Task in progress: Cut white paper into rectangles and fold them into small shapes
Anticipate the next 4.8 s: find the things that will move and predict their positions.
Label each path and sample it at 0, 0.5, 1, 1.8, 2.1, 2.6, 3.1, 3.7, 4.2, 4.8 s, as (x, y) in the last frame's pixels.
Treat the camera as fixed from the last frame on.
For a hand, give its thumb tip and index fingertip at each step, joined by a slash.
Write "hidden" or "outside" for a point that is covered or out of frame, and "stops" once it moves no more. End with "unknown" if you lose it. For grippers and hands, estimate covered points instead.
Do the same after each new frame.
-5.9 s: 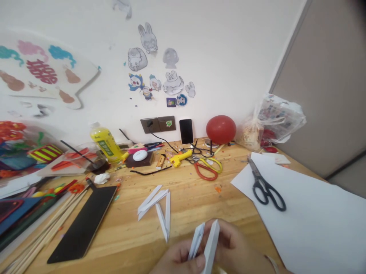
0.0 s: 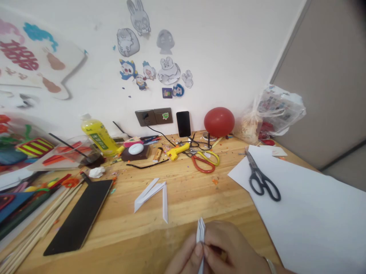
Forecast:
stack of folded white paper strips: (201, 242) (196, 245) (195, 257) (193, 246) (200, 236) (202, 237) (202, 235) (204, 255) (201, 236) (204, 230)
right hand: (203, 250)/(210, 264) (200, 259)/(192, 216) outside/(189, 212) outside/(192, 207) (202, 237)/(198, 240) (203, 239)/(197, 241) (201, 230)/(208, 247) (208, 248)/(197, 245) (202, 230)/(206, 243) (211, 219)/(208, 225)

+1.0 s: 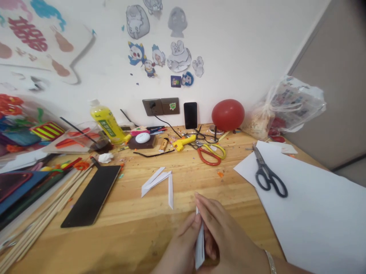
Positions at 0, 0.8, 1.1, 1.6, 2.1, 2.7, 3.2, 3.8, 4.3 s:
stack of folded white paper strips: (200, 241) (198, 230) (206, 223) (207, 223) (207, 222) (209, 240) (207, 222) (210, 217) (203, 230)
left hand: (201, 211)/(209, 243) (203, 216)/(204, 233) (211, 228)/(209, 241) (210, 229)/(209, 246) (207, 224)/(207, 243) (210, 234)/(209, 261) (209, 226)/(205, 245) (206, 228)/(205, 245) (206, 234)/(209, 243)
right hand: outside/(194, 199) outside/(198, 195) (209, 223)/(203, 225) (209, 225)/(202, 227) (208, 216)/(213, 233) (214, 234)/(202, 230) (208, 217)/(211, 229) (218, 207)/(214, 213) (205, 236)/(195, 232)

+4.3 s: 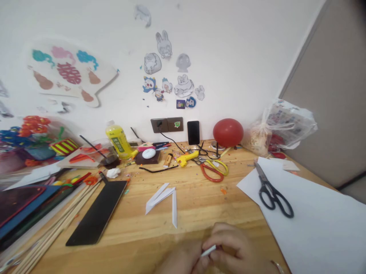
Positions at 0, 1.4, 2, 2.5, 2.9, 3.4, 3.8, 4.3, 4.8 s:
stack of folded white paper strips: (208, 251) (151, 209) (137, 203) (153, 221) (156, 220) (155, 218) (154, 215) (134, 207) (138, 208)
folded white paper strip: (174, 209) hidden (164, 207) (163, 217) (163, 213) (161, 212) hidden hidden hidden
folded white paper strip: (161, 199) (161, 199) (161, 199) (161, 199) (161, 199) (161, 199) (161, 199) (156, 204) (160, 211)
left hand: (212, 256)/(215, 267) (158, 208)/(159, 215) (146, 199)/(149, 208) (162, 220)/(164, 229) (162, 220)/(170, 221) unknown
right hand: (211, 258)/(200, 253) (171, 201)/(167, 198) (171, 196)/(174, 197) (165, 200)/(163, 204) (162, 204)/(161, 190) (159, 206)/(161, 205) (157, 202)/(156, 202) (164, 200)/(157, 194) (165, 207)/(170, 209)

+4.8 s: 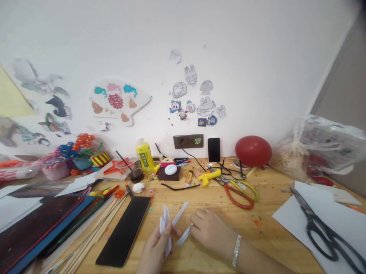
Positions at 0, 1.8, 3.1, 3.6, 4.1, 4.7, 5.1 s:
stack of folded white paper strips: (165, 228) (182, 244) hidden (171, 241) (179, 239) (180, 241) (178, 237)
folded white paper strip: (180, 214) (180, 214) (187, 216) (179, 234) hidden hidden hidden
right hand: (190, 231)/(196, 234) (187, 232)/(179, 218) (186, 226)/(189, 228) (182, 238)/(174, 239) (185, 225)/(182, 212) (188, 231)/(181, 219) (180, 231)/(174, 228)

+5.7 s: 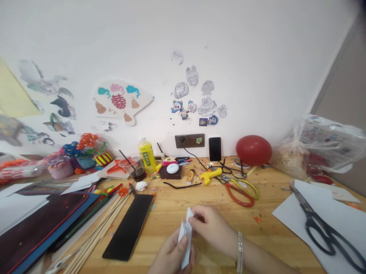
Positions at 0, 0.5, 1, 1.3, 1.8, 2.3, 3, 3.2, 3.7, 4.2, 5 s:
stack of folded white paper strips: (186, 237) (183, 242) (183, 243) (184, 245) (184, 245) (186, 230) (188, 227) (188, 227) (188, 232) (189, 232) (182, 224)
left hand: (188, 233)/(192, 249) (184, 227)/(190, 240) (182, 224)/(189, 244) (182, 227)/(189, 244) (182, 231)/(190, 242) unknown
right hand: (191, 221)/(194, 228) (189, 229)/(191, 237) (186, 229)/(183, 228) (188, 228)/(183, 220) (187, 231)/(180, 217) (190, 231)/(189, 227) (188, 229)/(188, 228) (187, 229)/(187, 227) (185, 239)/(190, 230) (188, 236)/(193, 232) (187, 224)/(186, 220)

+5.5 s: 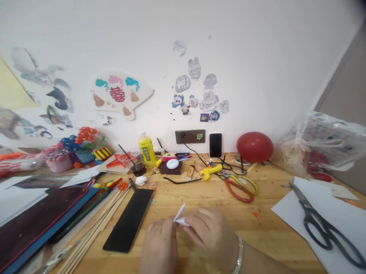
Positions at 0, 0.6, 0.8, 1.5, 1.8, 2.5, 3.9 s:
stack of folded white paper strips: (180, 218) (185, 219) (186, 219) (193, 226) (194, 218) (196, 238) (193, 220)
left hand: (173, 224)/(179, 230) (176, 228)/(183, 231) (177, 230)/(184, 234) (190, 234)/(196, 230) (186, 229)/(188, 240) unknown
right hand: (187, 225)/(187, 229) (186, 225)/(188, 229) (186, 223)/(189, 226) (193, 230)/(193, 224) (200, 217)/(198, 216) (196, 224)/(196, 221) (188, 214)/(191, 209)

